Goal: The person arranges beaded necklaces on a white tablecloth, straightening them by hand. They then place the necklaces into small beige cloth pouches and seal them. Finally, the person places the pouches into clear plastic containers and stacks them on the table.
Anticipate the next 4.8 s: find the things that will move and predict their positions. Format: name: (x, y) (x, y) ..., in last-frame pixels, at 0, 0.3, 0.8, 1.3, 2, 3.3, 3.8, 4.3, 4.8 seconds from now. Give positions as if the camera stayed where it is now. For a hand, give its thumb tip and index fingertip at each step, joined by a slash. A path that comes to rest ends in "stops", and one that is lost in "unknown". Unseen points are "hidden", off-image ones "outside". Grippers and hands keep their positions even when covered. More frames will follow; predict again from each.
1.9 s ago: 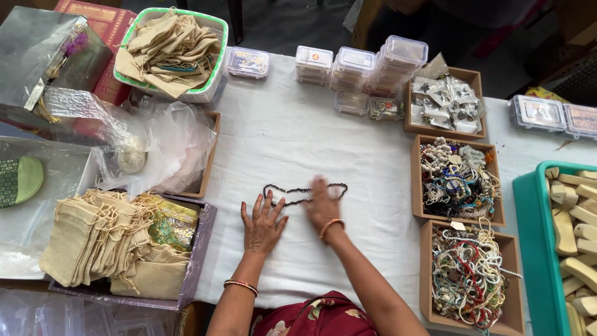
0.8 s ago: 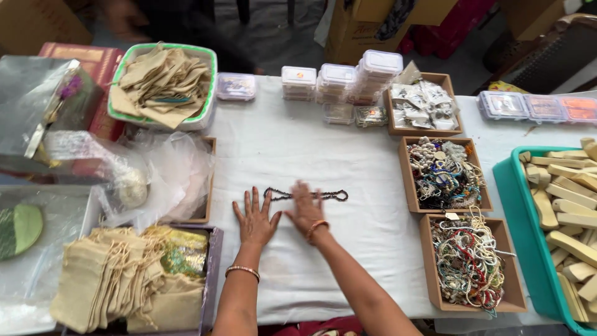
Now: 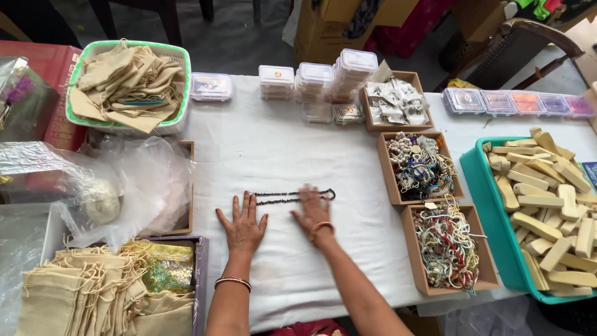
right hand: (291, 212)/(301, 188) (283, 203)/(299, 182) (291, 198)/(304, 177) (303, 197)/(319, 179) (288, 215)/(296, 204) (281, 199)/(292, 176) (306, 191)/(317, 174) (300, 195)/(316, 178) (300, 198)/(312, 187)

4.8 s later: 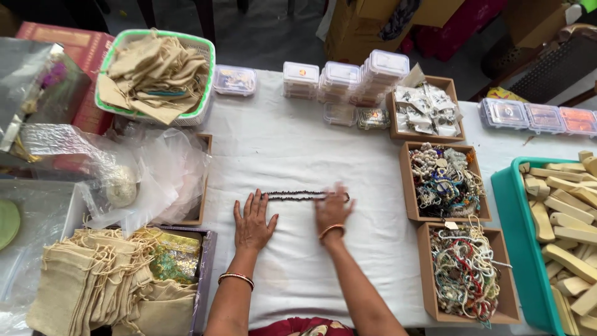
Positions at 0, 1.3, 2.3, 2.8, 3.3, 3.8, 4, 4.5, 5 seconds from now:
dark beaded necklace: (304, 196) (294, 206) (295, 200) (299, 205) (298, 205) (295, 208) (290, 211) (308, 199) (285, 188)
left hand: (276, 214)/(265, 193) (263, 210)/(259, 209) (264, 205)/(256, 194) (262, 206)/(258, 207) (261, 209)/(257, 206) (277, 213)/(272, 201) (280, 217)/(276, 209) (281, 221)/(283, 205) (259, 204)/(255, 190)
right hand: (313, 199)/(326, 190) (314, 205)/(330, 187) (322, 221)/(329, 208) (293, 225)/(300, 199) (296, 220)/(302, 197) (287, 233)/(294, 223) (285, 214)/(289, 202) (278, 237)/(281, 221) (318, 208)/(325, 206)

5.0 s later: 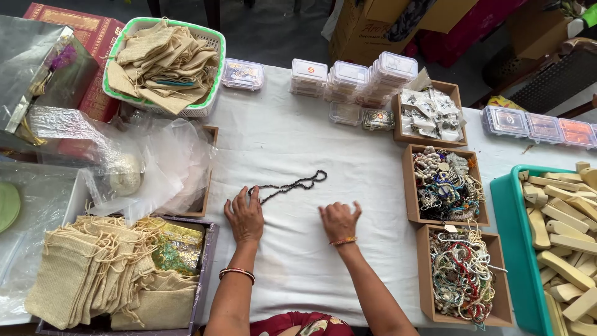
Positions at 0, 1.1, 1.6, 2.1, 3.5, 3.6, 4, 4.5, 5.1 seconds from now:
dark beaded necklace: (287, 187) (272, 201) (297, 201) (299, 201) (307, 196) (290, 193) (293, 200) (302, 200) (351, 196)
left hand: (260, 202)/(257, 188) (261, 211)/(259, 205) (259, 204)/(259, 200) (260, 204)/(259, 199) (262, 205)/(259, 198) (263, 206)/(261, 199) (264, 203)/(261, 194) (266, 205)/(261, 206) (274, 214)/(280, 198)
right hand: (319, 208)/(326, 207) (275, 223)/(277, 205) (329, 194)/(327, 186) (329, 200)/(345, 183) (274, 211)/(281, 192) (264, 229)/(263, 207) (319, 220)/(322, 220) (279, 215)/(286, 194) (297, 220)/(306, 198)

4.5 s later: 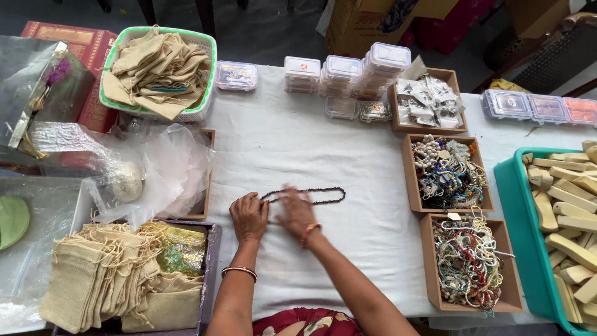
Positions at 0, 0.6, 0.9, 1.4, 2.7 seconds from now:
dark beaded necklace: (302, 196) (351, 189) (304, 197) (288, 206) (300, 199)
left hand: (266, 203)/(261, 204) (275, 211)/(280, 195) (278, 213)/(280, 204) (259, 204)/(259, 194) (265, 201)/(260, 196)
right hand: (280, 212)/(285, 191) (299, 216)/(306, 193) (287, 224)/(290, 211) (311, 209)/(313, 205) (353, 211)/(370, 198)

